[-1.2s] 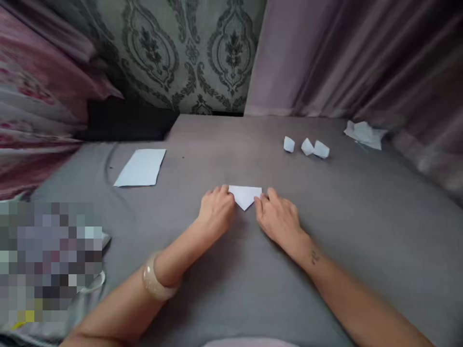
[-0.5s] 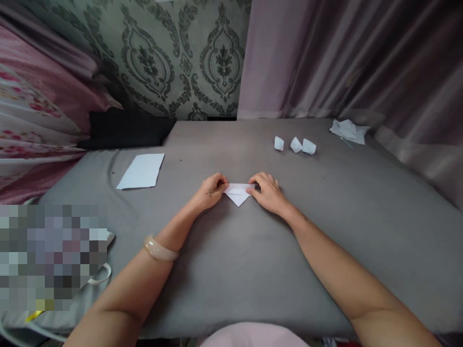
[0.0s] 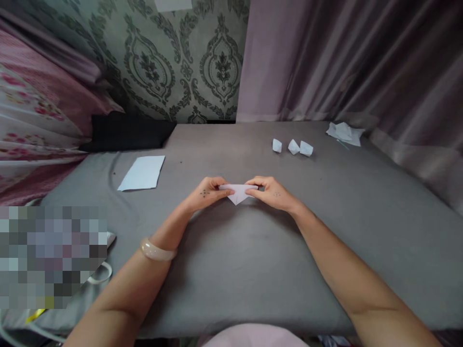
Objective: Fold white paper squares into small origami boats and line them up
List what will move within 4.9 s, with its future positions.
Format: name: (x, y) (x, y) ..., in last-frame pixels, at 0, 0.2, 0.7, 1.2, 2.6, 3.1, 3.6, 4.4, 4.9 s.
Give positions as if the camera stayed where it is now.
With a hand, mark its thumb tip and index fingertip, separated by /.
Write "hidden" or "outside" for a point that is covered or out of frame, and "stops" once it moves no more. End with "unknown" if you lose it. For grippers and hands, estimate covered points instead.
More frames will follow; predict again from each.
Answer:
left hand: (235, 191)/(232, 194) (233, 187)/(234, 187) (235, 198)/(232, 201) (230, 194)/(227, 196) (226, 192)/(221, 198) (231, 197)/(242, 194) (227, 203)/(235, 195) (230, 198)/(238, 185) (240, 196)/(241, 195)
right hand: (248, 191)/(243, 190) (250, 185)/(246, 188) (251, 195)/(248, 199) (251, 193)/(250, 195) (250, 190)/(256, 197) (255, 189)/(257, 190) (238, 204)/(235, 193) (238, 205)/(235, 194) (251, 198)/(249, 197)

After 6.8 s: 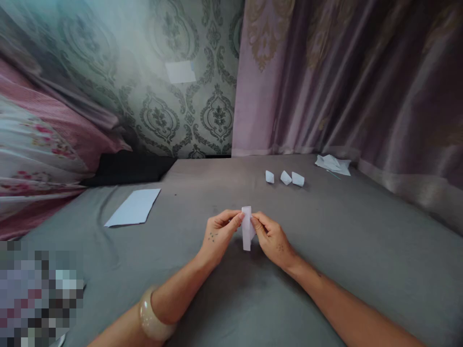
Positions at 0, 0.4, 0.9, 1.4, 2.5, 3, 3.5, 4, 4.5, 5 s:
folded white paper: (247, 228) (248, 224) (243, 215) (244, 214) (245, 233) (240, 233) (243, 234) (244, 232) (240, 237) (239, 238)
left hand: (244, 216)/(247, 216) (244, 214)/(246, 214) (244, 215)/(246, 210) (245, 217)/(247, 208) (241, 213)/(245, 215) (238, 211)/(241, 213) (241, 212)/(242, 214) (241, 214)/(240, 215) (238, 218)/(237, 220) (238, 216)/(237, 218)
right hand: (251, 219)/(243, 223) (249, 223)/(246, 216) (248, 225)/(243, 207) (248, 222)/(242, 210) (244, 212)/(240, 218) (239, 215)/(243, 222) (236, 222)/(238, 215) (241, 215)/(241, 215) (240, 218)/(238, 215) (246, 222)/(235, 213)

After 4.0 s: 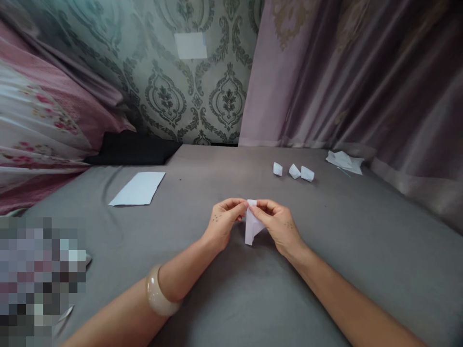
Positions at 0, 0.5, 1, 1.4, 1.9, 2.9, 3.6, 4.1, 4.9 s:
folded white paper: (252, 223) (248, 227) (247, 228) (247, 227) (245, 234) (254, 227) (253, 230) (253, 232) (250, 226)
left hand: (250, 204)/(249, 205) (247, 208)/(245, 210) (246, 206)/(245, 208) (247, 205)/(248, 205) (244, 207)/(238, 212) (249, 203)/(245, 207) (253, 206)/(251, 210) (254, 208)/(251, 212) unknown
right hand: (251, 205)/(249, 205) (249, 208)/(246, 205) (255, 213)/(243, 202) (255, 218)/(245, 202) (250, 225)/(240, 217) (254, 204)/(245, 210) (249, 210)/(249, 215) (250, 214)/(250, 216) (251, 222)/(237, 221)

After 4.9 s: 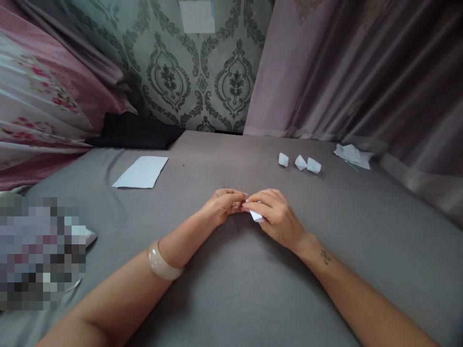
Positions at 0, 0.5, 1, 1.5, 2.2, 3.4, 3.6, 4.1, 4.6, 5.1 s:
folded white paper: (255, 213) (274, 192) (275, 194) (267, 204) (259, 197) (260, 200) (261, 202) (262, 206) (261, 210) (254, 209)
right hand: (256, 210)/(242, 208) (268, 187)/(266, 187) (275, 184)/(271, 193) (263, 194)/(268, 207) (268, 196)/(258, 188) (264, 193)/(257, 190) (264, 193)/(257, 192) (265, 192)/(260, 195) (265, 193)/(260, 199) (258, 195)/(256, 198)

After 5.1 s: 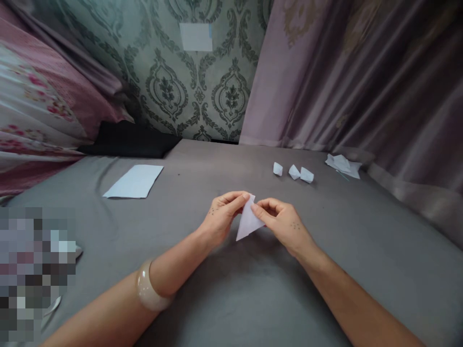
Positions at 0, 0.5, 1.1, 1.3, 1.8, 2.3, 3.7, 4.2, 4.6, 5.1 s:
folded white paper: (249, 220) (252, 222) (250, 226) (250, 225) (246, 227) (249, 224) (267, 226) (269, 223) (258, 225) (253, 211)
left hand: (251, 196)/(251, 198) (254, 202)/(254, 204) (248, 205)/(249, 206) (248, 205)/(249, 206) (250, 203)/(250, 206) (252, 202)/(250, 204) (265, 219)/(263, 218) (266, 221)/(264, 217) (265, 229)/(266, 227) (247, 217)/(252, 213)
right hand: (252, 205)/(251, 209) (251, 206)/(253, 201) (252, 206)/(249, 205) (256, 208)/(248, 207) (255, 216)/(245, 208) (256, 204)/(250, 207) (270, 209)/(273, 211) (272, 208)/(272, 209) (262, 215)/(258, 214) (258, 222)/(257, 224)

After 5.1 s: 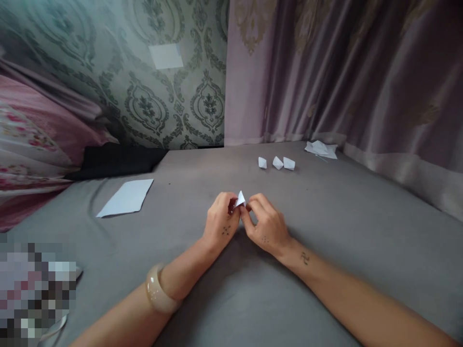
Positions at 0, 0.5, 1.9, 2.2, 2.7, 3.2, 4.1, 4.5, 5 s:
folded white paper: (239, 201) (235, 205) (243, 213) (249, 210) (249, 220) (243, 213) (248, 206) (246, 207) (250, 209)
left hand: (235, 208)/(239, 203) (236, 208)/(241, 193) (245, 207)/(242, 196) (250, 214)/(249, 198) (254, 209)/(254, 217) (246, 203)/(246, 206) (245, 202)/(244, 206) (242, 203)/(240, 208) (246, 204)/(242, 212)
right hand: (245, 209)/(245, 212) (242, 210)/(243, 217) (249, 198)/(248, 208) (253, 197)/(257, 209) (247, 204)/(250, 212) (247, 205)/(242, 210) (250, 200)/(249, 203) (248, 201)/(246, 206) (242, 214)/(241, 216)

